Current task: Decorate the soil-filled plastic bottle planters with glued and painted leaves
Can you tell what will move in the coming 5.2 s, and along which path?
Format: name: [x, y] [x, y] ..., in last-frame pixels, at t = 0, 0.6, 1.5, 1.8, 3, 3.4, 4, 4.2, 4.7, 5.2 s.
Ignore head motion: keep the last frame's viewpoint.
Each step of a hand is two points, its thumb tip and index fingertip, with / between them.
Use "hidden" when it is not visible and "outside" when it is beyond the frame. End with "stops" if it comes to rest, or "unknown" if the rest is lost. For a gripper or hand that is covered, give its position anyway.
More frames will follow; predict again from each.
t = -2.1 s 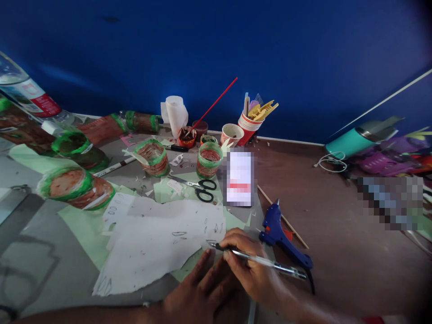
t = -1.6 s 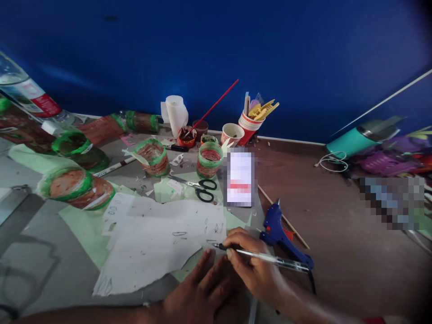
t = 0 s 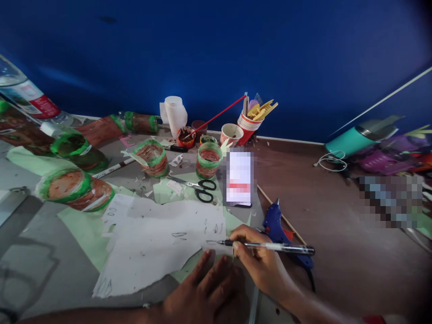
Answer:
black and clear gel pen: [265, 246] [262, 248] [265, 244] [262, 248] [263, 245] [263, 245] [270, 246] [271, 245] [270, 239] [262, 229]
left hand: [224, 309]/[243, 294] [222, 306]/[242, 293] [226, 307]/[243, 293] [225, 307]/[242, 293] [224, 305]/[241, 296] [226, 309]/[241, 296] [224, 304]/[241, 294] [224, 305]/[240, 295] [226, 308]/[241, 292] [222, 299]/[238, 280]
right hand: [235, 242]/[231, 247] [235, 242]/[229, 246] [237, 241]/[232, 246] [235, 245]/[230, 248] [236, 241]/[231, 245] [236, 242]/[232, 245] [241, 235]/[230, 225] [243, 234]/[231, 225] [239, 236]/[232, 230] [239, 236]/[237, 244]

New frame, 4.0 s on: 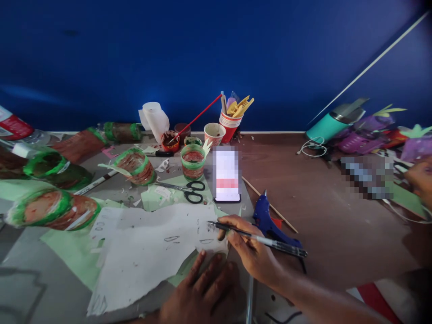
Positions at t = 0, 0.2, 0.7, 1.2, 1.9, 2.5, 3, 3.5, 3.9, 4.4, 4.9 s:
black and clear gel pen: [257, 238] [258, 236] [257, 231] [250, 222] [248, 227] [247, 227] [248, 227] [248, 228] [249, 229] [249, 228] [252, 226]
left hand: [222, 300]/[237, 288] [222, 301]/[236, 289] [224, 304]/[237, 286] [220, 296]/[233, 275] stops
right hand: [229, 232]/[219, 223] [231, 230]/[220, 223] [228, 232]/[221, 228] [229, 233]/[227, 240] [226, 235]/[222, 238] [226, 235]/[221, 239] [224, 234]/[219, 236] [225, 234]/[221, 237] [226, 235]/[222, 238] [227, 235]/[223, 237] [228, 232]/[224, 234]

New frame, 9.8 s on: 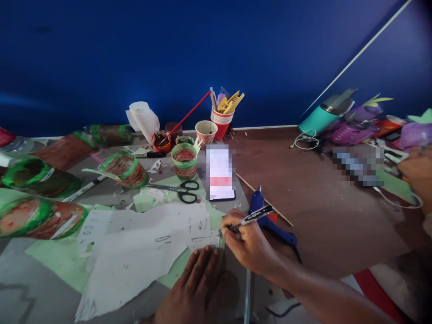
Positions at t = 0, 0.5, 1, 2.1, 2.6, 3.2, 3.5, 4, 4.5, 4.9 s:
right hand: [226, 229]/[225, 236] [223, 231]/[220, 236] [220, 234]/[216, 236] [220, 235]/[215, 237] [220, 235]/[215, 237] [221, 234]/[217, 237] [222, 232]/[219, 237] [223, 231]/[221, 237] [225, 231]/[223, 236] [226, 231]/[225, 237]

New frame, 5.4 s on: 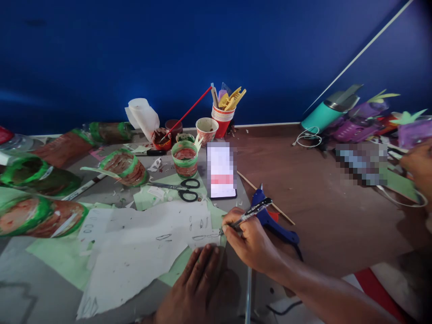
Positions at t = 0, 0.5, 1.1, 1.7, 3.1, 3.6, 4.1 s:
black and clear gel pen: [245, 217] [248, 213] [246, 217] [248, 215] [244, 225] [243, 226] [244, 222]
left hand: [220, 294]/[231, 271] [220, 293]/[231, 272] [220, 294]/[231, 271] [220, 294]/[230, 272] [220, 307]/[230, 274] [217, 301]/[231, 272] [217, 299]/[230, 272]
right hand: [227, 227]/[226, 235] [228, 224]/[227, 234] [227, 227]/[226, 234] [225, 225]/[222, 231] [220, 234]/[217, 235] [221, 233]/[218, 236] [222, 231]/[221, 237]

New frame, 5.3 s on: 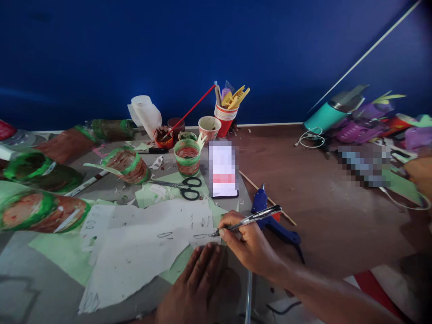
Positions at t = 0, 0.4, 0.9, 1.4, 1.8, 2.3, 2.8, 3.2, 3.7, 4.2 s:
black and clear gel pen: [246, 221] [244, 223] [245, 224] [246, 220] [247, 218] [264, 233] [233, 241] [221, 241] stops
left hand: [221, 296]/[232, 270] [215, 300]/[230, 272] [214, 298]/[231, 272] [217, 300]/[230, 272] [220, 303]/[230, 272] [221, 290]/[228, 271] [215, 286]/[227, 271] [218, 285]/[226, 270] [215, 307]/[222, 279] outside/[214, 308]
right hand: [223, 231]/[220, 235] [222, 231]/[217, 233] [222, 233]/[219, 235] [224, 231]/[223, 236] [226, 229]/[226, 237] [232, 216]/[221, 208] [223, 224]/[214, 211] [218, 232]/[209, 219] [219, 227]/[208, 212] unknown

